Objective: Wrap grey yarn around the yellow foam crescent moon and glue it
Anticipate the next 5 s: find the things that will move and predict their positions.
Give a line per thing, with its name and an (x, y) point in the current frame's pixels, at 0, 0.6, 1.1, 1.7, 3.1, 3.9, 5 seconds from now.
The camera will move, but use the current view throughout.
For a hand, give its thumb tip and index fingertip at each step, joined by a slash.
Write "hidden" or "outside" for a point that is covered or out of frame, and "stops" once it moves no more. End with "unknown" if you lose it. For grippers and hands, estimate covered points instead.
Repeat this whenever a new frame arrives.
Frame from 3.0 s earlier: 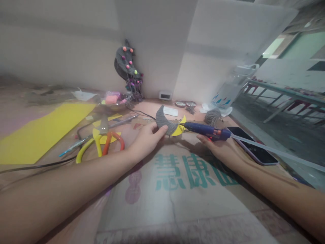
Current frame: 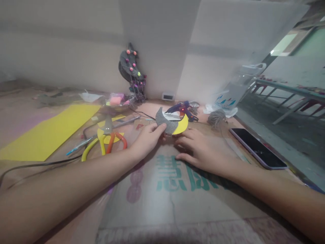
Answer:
yellow foam crescent moon partly covered in grey yarn: (171, 127) (174, 136) (176, 136) (178, 139) (176, 124) (177, 128) (175, 133)
grey yarn strand: hidden (178, 150) (189, 145) (190, 136) (188, 130) (188, 132) (187, 134)
left hand: (167, 124)/(165, 135) (170, 135)/(171, 125) (176, 147)/(177, 135) (181, 147)/(175, 140) (167, 130)/(168, 123) (175, 140)/(177, 122) (175, 140)/(175, 124)
right hand: (177, 154)/(176, 148) (183, 151)/(181, 147) (196, 143)/(193, 147) (196, 135)/(192, 134) (189, 130)/(190, 135) stops

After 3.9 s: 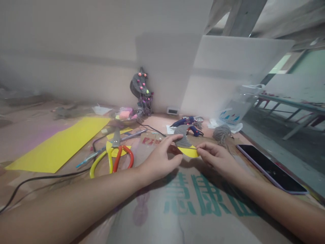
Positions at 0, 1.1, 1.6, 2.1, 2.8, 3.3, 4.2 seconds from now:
yellow foam crescent moon partly covered in grey yarn: (184, 144) (182, 148) (182, 151) (182, 153) (186, 157) (190, 158) (188, 155)
grey yarn strand: (194, 148) (194, 149) (189, 155) (189, 156) hidden hidden hidden
left hand: (183, 155)/(183, 137) (182, 156)/(182, 139) (183, 158)/(184, 141) (182, 159)/(184, 142) (185, 164)/(188, 142) (188, 160)/(190, 146) (185, 161)/(189, 148)
right hand: (195, 149)/(196, 153) (196, 148)/(197, 152) (193, 156)/(187, 148) (191, 157)/(189, 157) (193, 152)/(194, 159) (192, 153)/(196, 160) (191, 160)/(194, 160)

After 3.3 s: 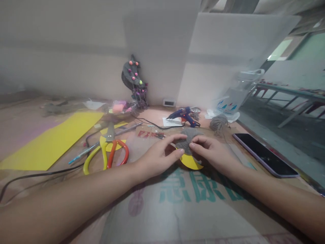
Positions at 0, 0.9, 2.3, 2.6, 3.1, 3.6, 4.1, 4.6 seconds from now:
yellow foam crescent moon partly covered in grey yarn: (185, 149) (183, 147) (195, 132) (187, 139) (181, 148) (180, 148) (178, 146) (177, 145)
left hand: (183, 151)/(185, 137) (180, 152)/(184, 139) (170, 138)/(171, 134) (171, 140)/(174, 131) (183, 155)/(185, 135) (181, 152)/(185, 135) (178, 140)/(180, 143) (178, 139)/(179, 145)
right hand: (187, 144)/(191, 151) (186, 151)/(189, 151) (197, 136)/(198, 137) (189, 142)/(192, 144) (187, 147)/(188, 154) (185, 150)/(186, 153) (188, 146)/(187, 153) (187, 145)/(189, 153)

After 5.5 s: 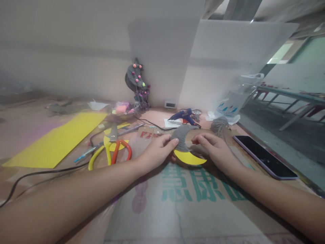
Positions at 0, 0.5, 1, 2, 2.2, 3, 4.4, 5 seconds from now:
yellow foam crescent moon partly covered in grey yarn: (180, 146) (185, 152) (184, 152) (181, 139) (180, 137) (178, 147) (182, 154) (181, 153)
left hand: (181, 140)/(181, 145) (182, 143)/(182, 153) (183, 145)/(182, 150) (179, 138)/(183, 142) (179, 139)/(182, 138) (180, 140)/(180, 143) (186, 150)/(186, 150) (184, 147)/(184, 147)
right hand: (197, 136)/(194, 142) (189, 149)/(190, 152) (192, 143)/(189, 153) (191, 147)/(193, 149) (192, 147)/(195, 148) (188, 146)/(185, 146) (187, 148)/(186, 156) (186, 148)/(185, 152)

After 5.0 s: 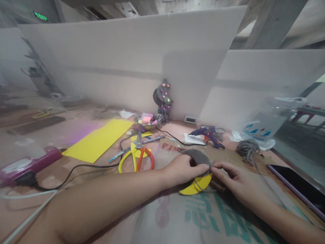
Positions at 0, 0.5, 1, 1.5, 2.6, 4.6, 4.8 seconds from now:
yellow foam crescent moon partly covered in grey yarn: (205, 173) (200, 169) (203, 166) (202, 164) (198, 158) stops
blue hot glue gun: (206, 132) (206, 132) hidden hidden (235, 176) stops
grey yarn strand: (211, 172) (227, 187) stops
left hand: (209, 167)/(208, 167) (203, 159)/(204, 161) (202, 156)/(203, 159) (202, 156)/(202, 161) (195, 151)/(193, 156) (195, 150)/(196, 151) (196, 151)/(196, 151)
right hand: (211, 168)/(209, 173) (228, 150)/(228, 147) unknown

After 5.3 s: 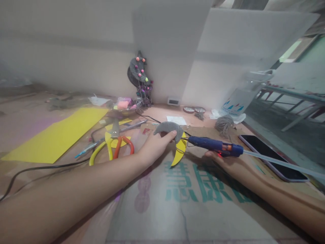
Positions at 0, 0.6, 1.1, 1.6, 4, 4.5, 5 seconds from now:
blue hot glue gun: (214, 145) (215, 143) (215, 142) (214, 141) (190, 114) stops
grey yarn strand: (192, 156) (192, 156) (192, 156) (192, 156) (192, 156) (192, 156) (191, 148)

